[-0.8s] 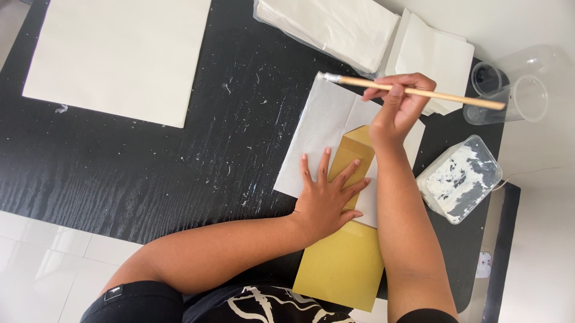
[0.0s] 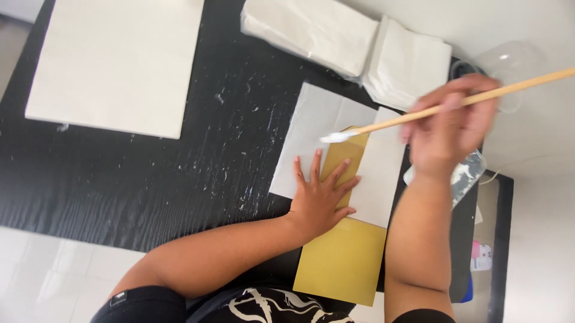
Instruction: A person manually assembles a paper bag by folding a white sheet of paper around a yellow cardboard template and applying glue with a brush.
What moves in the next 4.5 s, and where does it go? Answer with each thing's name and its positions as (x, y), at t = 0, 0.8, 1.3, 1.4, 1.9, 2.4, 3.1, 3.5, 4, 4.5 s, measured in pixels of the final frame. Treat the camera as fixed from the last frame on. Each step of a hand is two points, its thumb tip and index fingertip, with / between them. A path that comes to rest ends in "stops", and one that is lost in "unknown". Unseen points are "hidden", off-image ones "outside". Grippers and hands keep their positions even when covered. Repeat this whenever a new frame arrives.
wooden-handled glue brush: (451, 105) (525, 171) (517, 156) stops
creased white paper sheet: (340, 151) (340, 151) (340, 151) (337, 155) (334, 153) (331, 152) (329, 154) (333, 156) (347, 159) (347, 157)
left hand: (355, 212)/(360, 176) (353, 213)/(365, 180) (357, 215)/(358, 182) (357, 213)/(360, 181) (358, 211)/(355, 174) (336, 105)/(335, 97) (325, 102)/(318, 86) (311, 215)/(291, 156) (315, 218)/(318, 178) (333, 210)/(342, 181)
right hand: (456, 94)/(451, 91) (523, 163)/(516, 166) (403, 177)/(396, 161) (379, 175)/(382, 154) (370, 168)/(378, 143) (372, 172)/(377, 145) (364, 170)/(369, 143) (363, 170)/(368, 143) (362, 170)/(368, 143) (365, 178)/(368, 143)

